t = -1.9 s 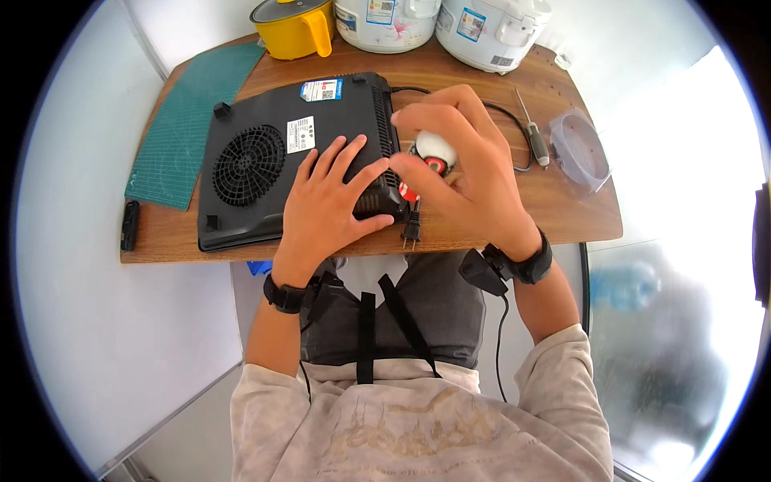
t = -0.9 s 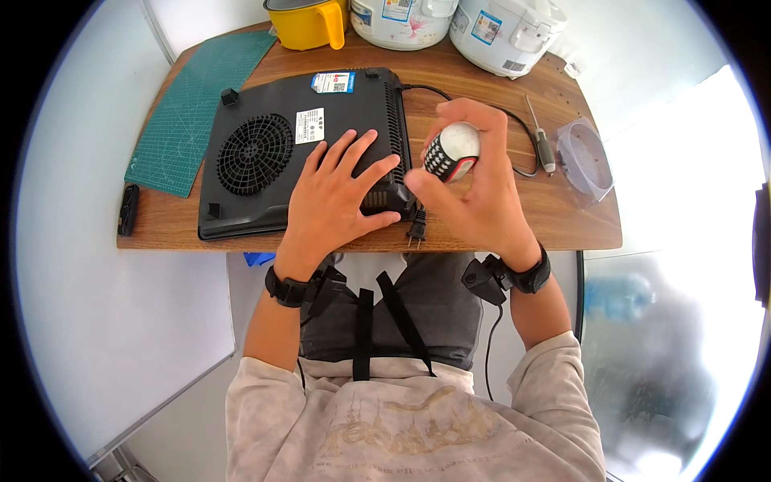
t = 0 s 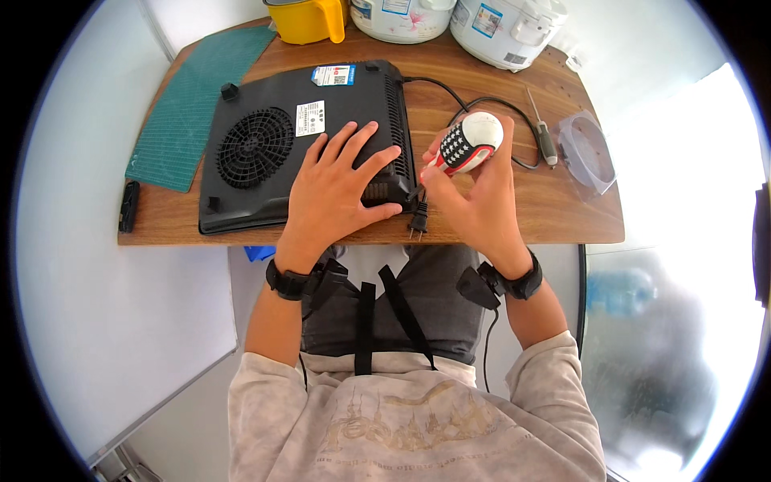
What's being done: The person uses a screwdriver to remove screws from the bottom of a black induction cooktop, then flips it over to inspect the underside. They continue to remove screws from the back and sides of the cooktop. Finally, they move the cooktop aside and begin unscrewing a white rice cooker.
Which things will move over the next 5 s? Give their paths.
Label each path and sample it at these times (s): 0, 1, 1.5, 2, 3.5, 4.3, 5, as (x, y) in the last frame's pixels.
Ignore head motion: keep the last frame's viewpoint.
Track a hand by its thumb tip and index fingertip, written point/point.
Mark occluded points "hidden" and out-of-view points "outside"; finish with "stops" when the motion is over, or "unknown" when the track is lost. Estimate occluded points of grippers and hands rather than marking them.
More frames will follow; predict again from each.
stars-and-stripes screwdriver: (459, 149) (561, 200) (597, 223) (596, 223) (475, 139) (455, 121) (471, 145)
left hand: (394, 205)/(392, 151) (417, 209)/(416, 155) (446, 183)/(446, 160) (450, 174)/(455, 165) (410, 167)/(412, 147) (427, 179)/(423, 169) (428, 179)/(429, 156)
right hand: (423, 165)/(457, 124) (532, 185)/(563, 179) (579, 210)/(600, 205) (577, 210)/(600, 207) (430, 153)/(465, 111) (463, 133)/(442, 93) (439, 162)/(446, 100)

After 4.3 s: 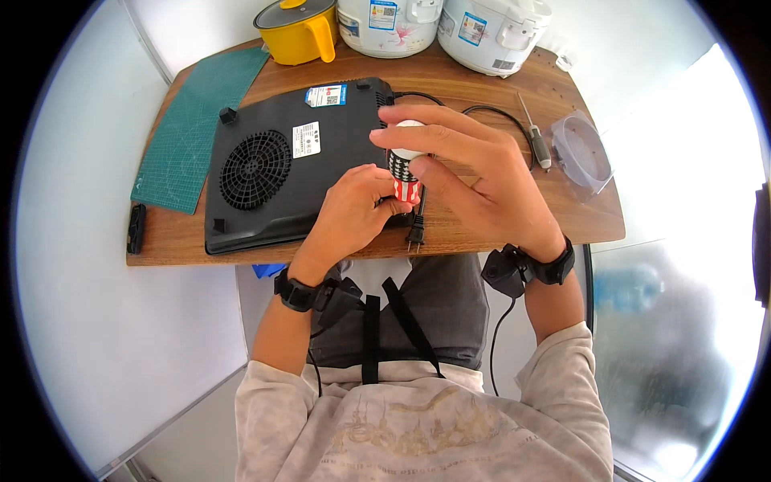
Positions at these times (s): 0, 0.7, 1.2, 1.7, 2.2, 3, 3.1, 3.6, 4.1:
stars-and-stripes screwdriver: (406, 171) (413, 196) (467, 181) (510, 209) (496, 217) (514, 203) (515, 200) (543, 215) (546, 210)
left hand: (405, 208)/(401, 199) (401, 212)/(402, 190) (448, 206)/(445, 176) (482, 217)/(477, 184) (455, 216)/(450, 192) (414, 219)/(425, 201) (413, 221)/(423, 202) (420, 233)/(412, 200) (343, 289)/(343, 288)
right hand: (415, 179)/(391, 149) (387, 213)/(390, 160) (443, 185)/(462, 151) (490, 218)/(487, 191) (479, 225)/(474, 188) (488, 188)/(529, 171) (502, 182)/(536, 172) (550, 198)/(573, 200) (546, 221)/(565, 217)

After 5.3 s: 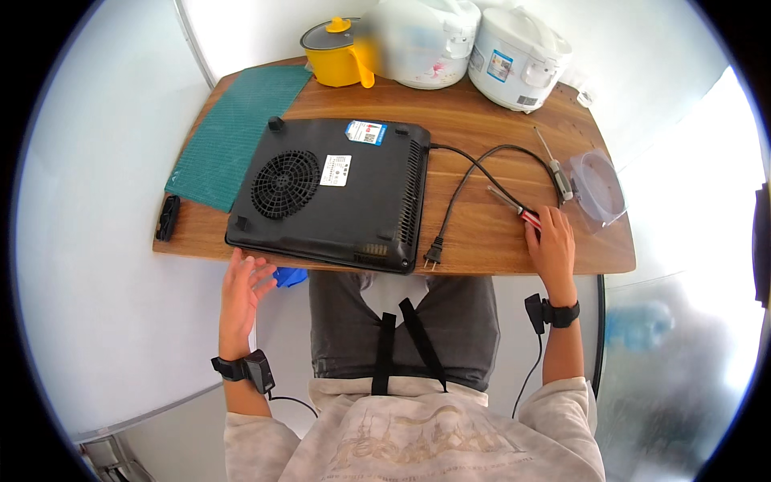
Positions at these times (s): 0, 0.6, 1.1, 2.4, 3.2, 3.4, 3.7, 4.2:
stars-and-stripes screwdriver: (529, 217) (571, 222) (490, 104) (491, 190) (496, 226) (499, 226) (558, 218) (565, 277)
black induction cooktop: (330, 190) (353, 185) (347, 184) (382, 194) (391, 174) (395, 173) (384, 171) (384, 171)
black power cord with plug: (482, 160) (515, 172) (467, 138) (490, 226) (485, 267) (487, 265) (502, 202) (509, 224)
left hand: (247, 259)/(243, 247) (267, 237)/(260, 225) (262, 240)/(251, 228) (337, 234)/(304, 185) (324, 172)/(329, 152) (328, 172)/(332, 152) (323, 193)/(323, 177) (474, 322)/(470, 302)
right hand: (530, 225)/(538, 210) (561, 218)/(570, 214) (486, 111)/(494, 100) (491, 197)/(497, 193) (489, 237)/(492, 237) (490, 232)/(494, 227) (537, 222)/(533, 221) (545, 255)/(532, 249)

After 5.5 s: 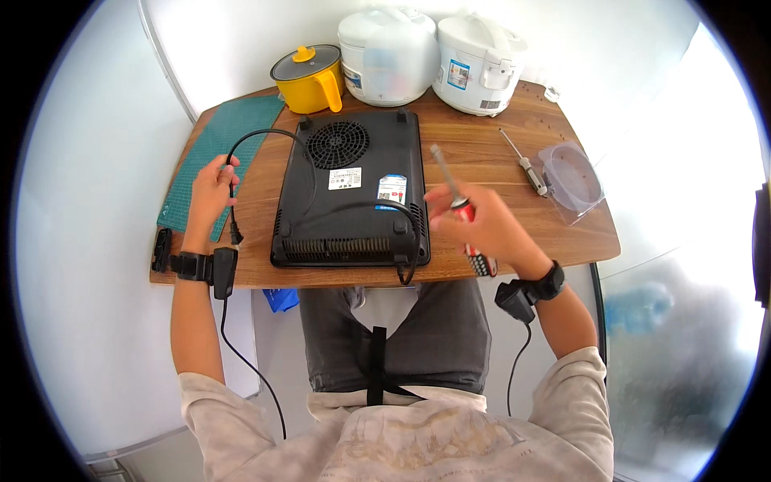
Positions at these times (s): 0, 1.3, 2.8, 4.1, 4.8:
stars-and-stripes screwdriver: (465, 214) (481, 198) (464, 208) stops
black power cord with plug: (301, 149) (279, 198) stops
small metal screw: hidden hidden (419, 229) (388, 232) (393, 236)
left hand: (229, 165)/(236, 165) (270, 188)/(263, 177) (380, 249)/(388, 226) (363, 246)/(368, 223) (364, 251)/(369, 228)
right hand: (436, 223)/(435, 200) (506, 201)/(511, 185) (423, 230)/(424, 224) (393, 239)/(391, 234) (399, 244)/(396, 239)

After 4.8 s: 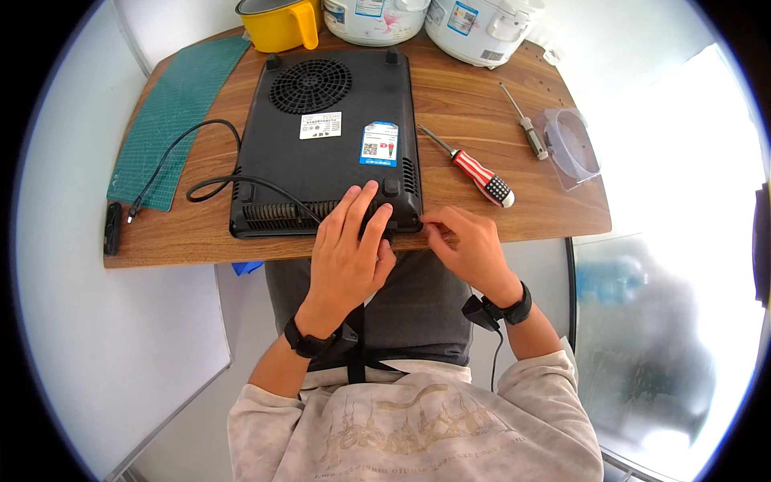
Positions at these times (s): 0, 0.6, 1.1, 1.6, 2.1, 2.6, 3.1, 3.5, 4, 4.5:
stars-and-stripes screwdriver: (475, 171) (475, 171) (519, 180) (499, 211) (474, 185) (458, 163) (448, 186) (448, 179) (444, 207) (428, 189)
left hand: (375, 241)/(386, 206) (389, 240)/(385, 205) (397, 242)/(395, 210) (393, 246)/(392, 214) (391, 245)/(390, 214) (388, 243)/(387, 211) (399, 234)/(398, 206) (435, 228)/(422, 198) (439, 232)/(442, 211) (445, 226)/(448, 195)
right hand: (430, 230)/(427, 223) (494, 206)/(503, 181) (563, 188)/(565, 170) (536, 214)/(548, 186) (478, 186)/(500, 140) (437, 173)/(446, 106) (419, 210)/(444, 151) (421, 184)/(465, 153) (465, 229)/(455, 167) (457, 222)/(446, 188)

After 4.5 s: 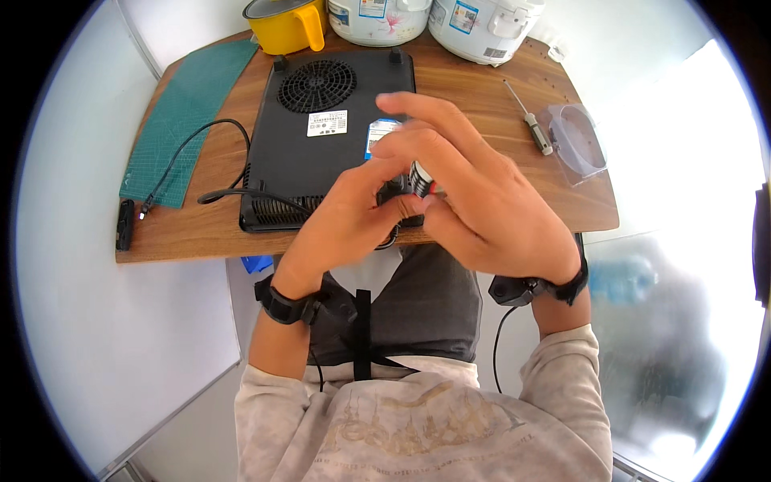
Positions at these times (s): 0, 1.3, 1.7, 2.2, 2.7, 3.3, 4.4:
stars-and-stripes screwdriver: (420, 181) (438, 181) (432, 207) (437, 209) (448, 196) (434, 214) (497, 208)
left hand: (417, 204)/(419, 176) (421, 220)/(424, 192) (407, 222)/(422, 205) (430, 229)/(431, 199) (427, 232)/(434, 194) (422, 224)/(431, 187) (391, 227)/(395, 215)
right hand: (410, 189)/(394, 158) (415, 194)/(399, 161) (428, 217)/(395, 162) (438, 225)/(409, 171) (435, 211)/(435, 157) (403, 236)/(406, 170) (501, 194)/(530, 181)

